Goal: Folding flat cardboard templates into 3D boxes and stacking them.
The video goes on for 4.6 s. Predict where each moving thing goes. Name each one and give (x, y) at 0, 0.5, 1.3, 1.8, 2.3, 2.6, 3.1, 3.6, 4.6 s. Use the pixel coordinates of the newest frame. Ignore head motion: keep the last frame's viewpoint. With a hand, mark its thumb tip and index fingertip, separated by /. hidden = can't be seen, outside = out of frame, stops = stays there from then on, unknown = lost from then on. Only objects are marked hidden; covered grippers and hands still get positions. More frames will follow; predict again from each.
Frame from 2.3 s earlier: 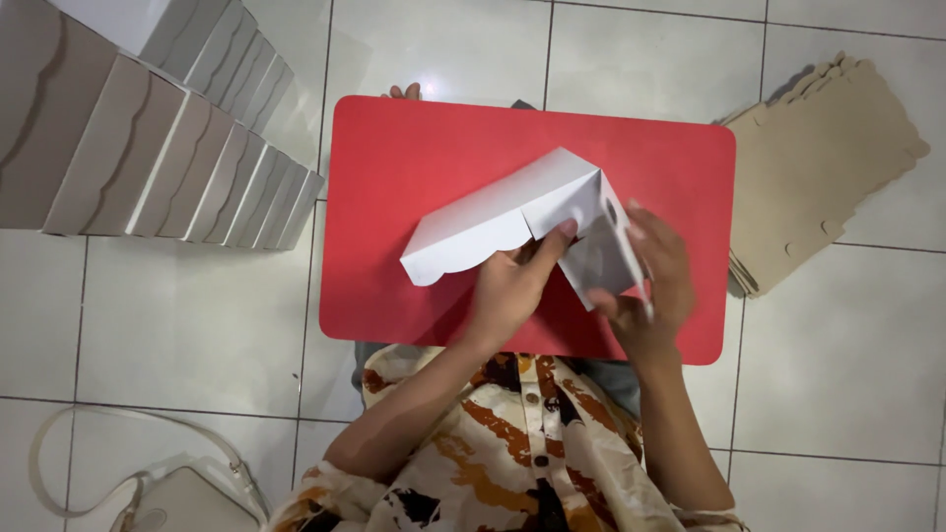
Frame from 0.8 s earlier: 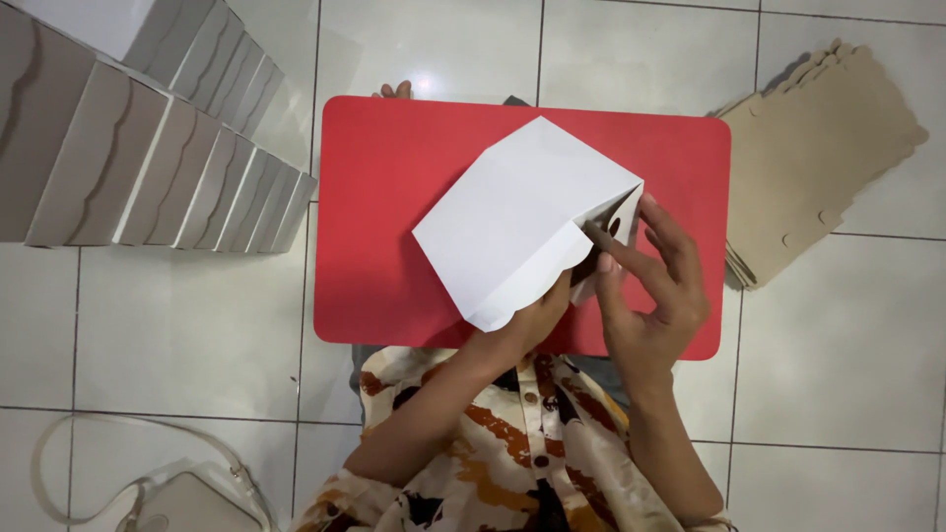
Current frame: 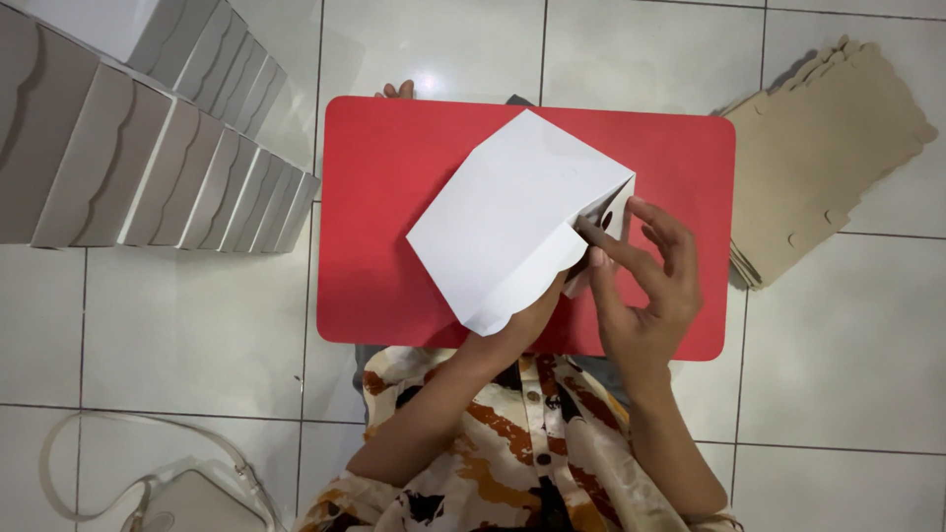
white cardboard box with scalloped lid: (520, 219) (516, 215) (506, 212) (484, 217) (486, 220) (489, 216) (493, 209) (489, 207) (557, 249)
left hand: (511, 239)/(555, 218) (520, 244)/(572, 238) (533, 285)/(562, 257) (554, 257)/(542, 255) (554, 239)/(546, 236) (552, 243)/(538, 245) (554, 243)/(546, 223) (555, 242)/(552, 207) (582, 269)/(648, 154)
right hand: (596, 244)/(594, 236) (596, 243)/(602, 232) (561, 247)/(599, 198) (566, 256)/(581, 239) (579, 242)/(577, 244) (579, 241)/(577, 244) (569, 244)/(573, 246) (578, 270)/(567, 254) (560, 338)/(659, 226)

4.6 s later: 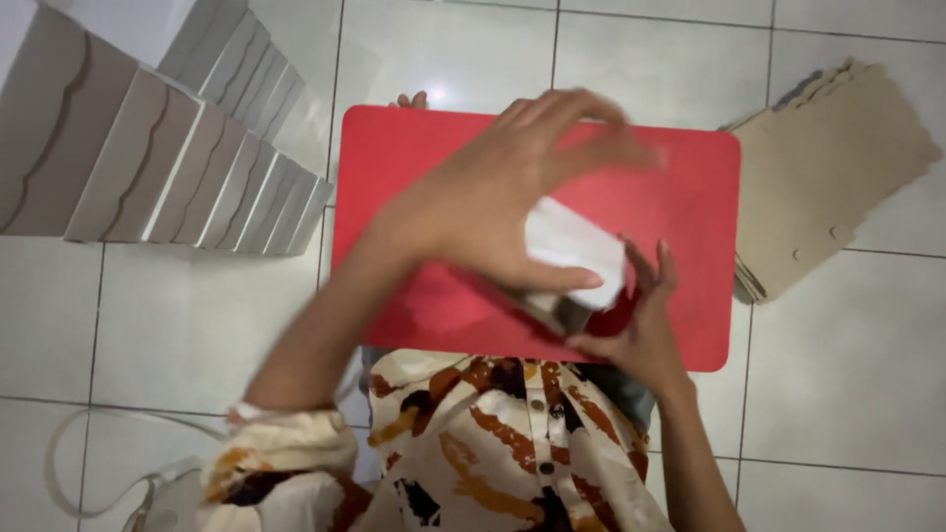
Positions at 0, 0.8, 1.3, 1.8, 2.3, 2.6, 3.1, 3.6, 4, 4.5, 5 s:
white cardboard box with scalloped lid: (565, 259) (534, 245) (566, 258) (572, 270) (584, 260) (527, 245) (515, 266) (509, 262) (464, 163) outside outside
left hand: (589, 276)/(655, 168) (542, 278)/(580, 178) (556, 231)/(587, 171) (557, 236)/(572, 169) (588, 232)/(575, 151) (567, 303)/(585, 199) (481, 271)/(433, 223) (517, 323)/(429, 229) (452, 227)/(388, 162) outside outside/(109, 7)
right hand: (565, 347)/(665, 239) (546, 319)/(592, 258) (520, 385)/(581, 267) (535, 369)/(587, 269) (517, 368)/(594, 251) (556, 312)/(629, 227) (580, 265)/(583, 220) (560, 262)/(570, 224) (518, 165)/(524, 143) outside outside

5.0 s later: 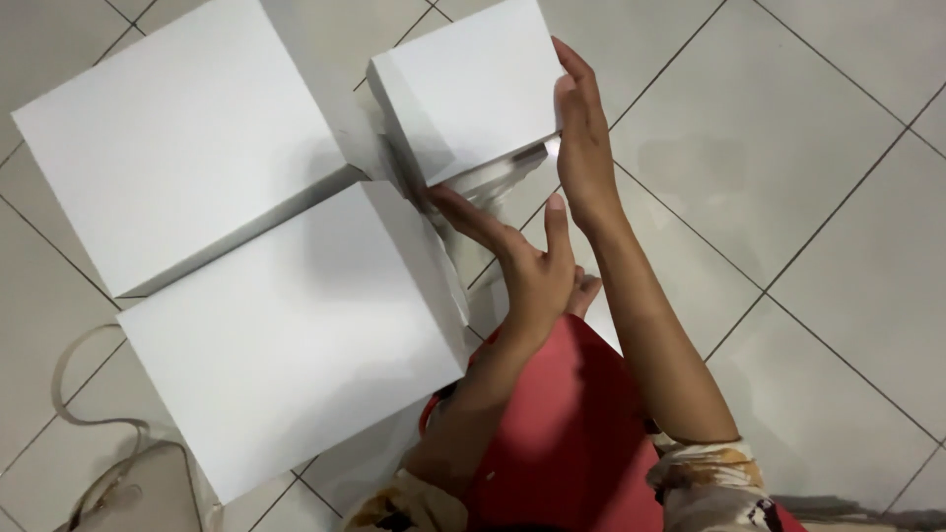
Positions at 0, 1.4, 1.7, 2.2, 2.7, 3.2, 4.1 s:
left hand: (552, 204)/(444, 198) outside outside outside outside outside outside
right hand: (567, 82)/(549, 40) outside outside outside outside outside outside

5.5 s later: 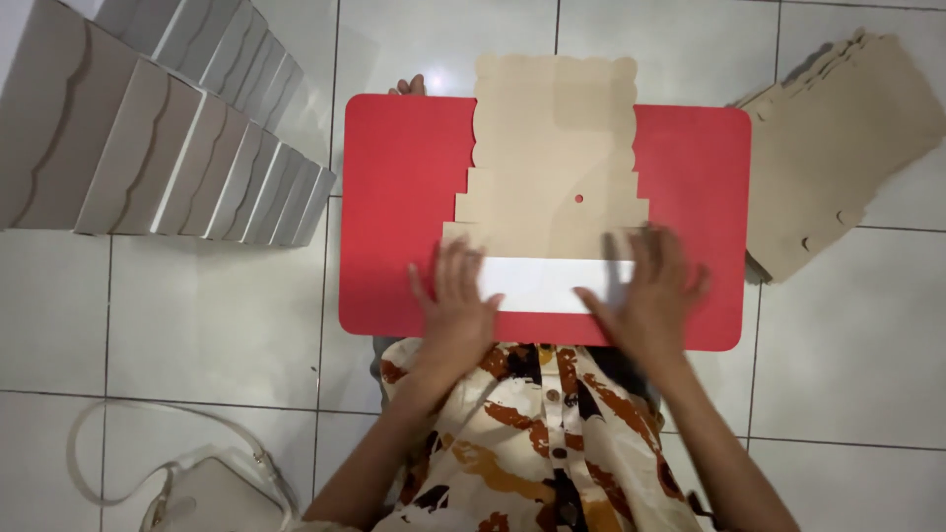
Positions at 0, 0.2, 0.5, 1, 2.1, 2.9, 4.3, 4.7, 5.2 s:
brown and white box template with round hole: (550, 192) (550, 196) (563, 204) (550, 261) (542, 264) (546, 270) (562, 233) (534, 229) (510, 212)
left hand: (505, 295)/(483, 250) (481, 299)/(435, 243) (466, 318)/(450, 256) (467, 319)/(459, 304) (481, 255)/(473, 208) (506, 250)/(499, 203) (517, 158)/(536, 121) (626, 245)/(599, 217) (589, 226)/(591, 214)
right hand: (576, 289)/(624, 233) (598, 295)/(664, 235) (616, 332)/(639, 270) (677, 304)/(678, 304) (590, 256)/(602, 217) (589, 244)/(593, 207) (658, 210)/(668, 194) (636, 211)/(639, 212) (616, 233)/(623, 230)

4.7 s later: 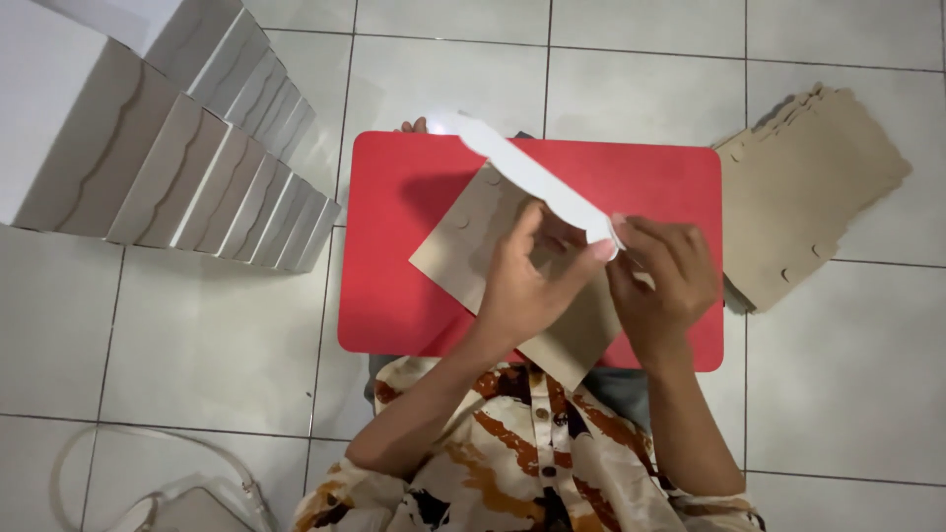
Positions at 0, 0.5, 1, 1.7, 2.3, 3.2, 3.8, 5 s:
brown and white box template with round hole: (525, 244) (503, 227) (502, 228) (525, 210) (518, 212) (441, 224) (492, 201) (484, 215)
left hand: (603, 248)/(581, 227) (572, 235)/(573, 223) (574, 248)/(580, 227) (515, 387)/(514, 292) (476, 317)/(486, 289) (508, 256)/(497, 274) (538, 263)/(513, 246) (548, 255)/(527, 227)
right hand: (615, 223)/(617, 223) (596, 242)/(603, 239) (580, 240)/(588, 240) (641, 199)/(679, 175) (595, 245)/(660, 201) (547, 276)/(582, 234) (576, 288)/(590, 296) (552, 248)/(559, 240)

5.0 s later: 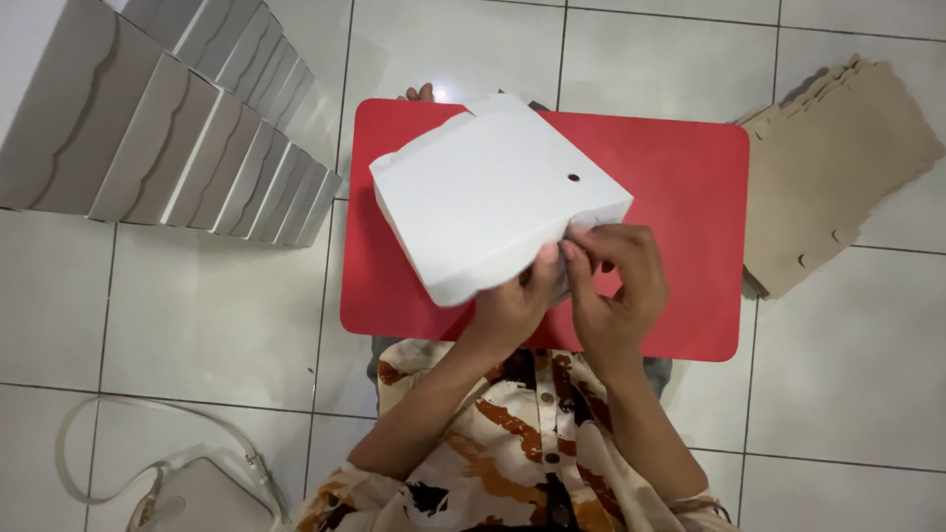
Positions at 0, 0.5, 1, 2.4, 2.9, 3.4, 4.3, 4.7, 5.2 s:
brown and white box template with round hole: (500, 199) (524, 215) (522, 224) (520, 218) (502, 238) (509, 220) (497, 195) stops
left hand: (566, 244)/(544, 213) (570, 292)/(565, 278) (562, 270)/(564, 265) (563, 268)/(540, 228) (558, 270)/(528, 228) (528, 241)/(504, 193) (538, 236)/(518, 239) (545, 272)/(527, 249) (522, 255)/(514, 243)
right hand: (572, 238)/(581, 230) (567, 253)/(637, 195) (560, 264)/(603, 222) (597, 246)/(597, 255) (575, 261)/(577, 260) (547, 325)/(648, 213) (594, 280)/(616, 221) (598, 272)/(615, 222) (599, 270)/(615, 223)

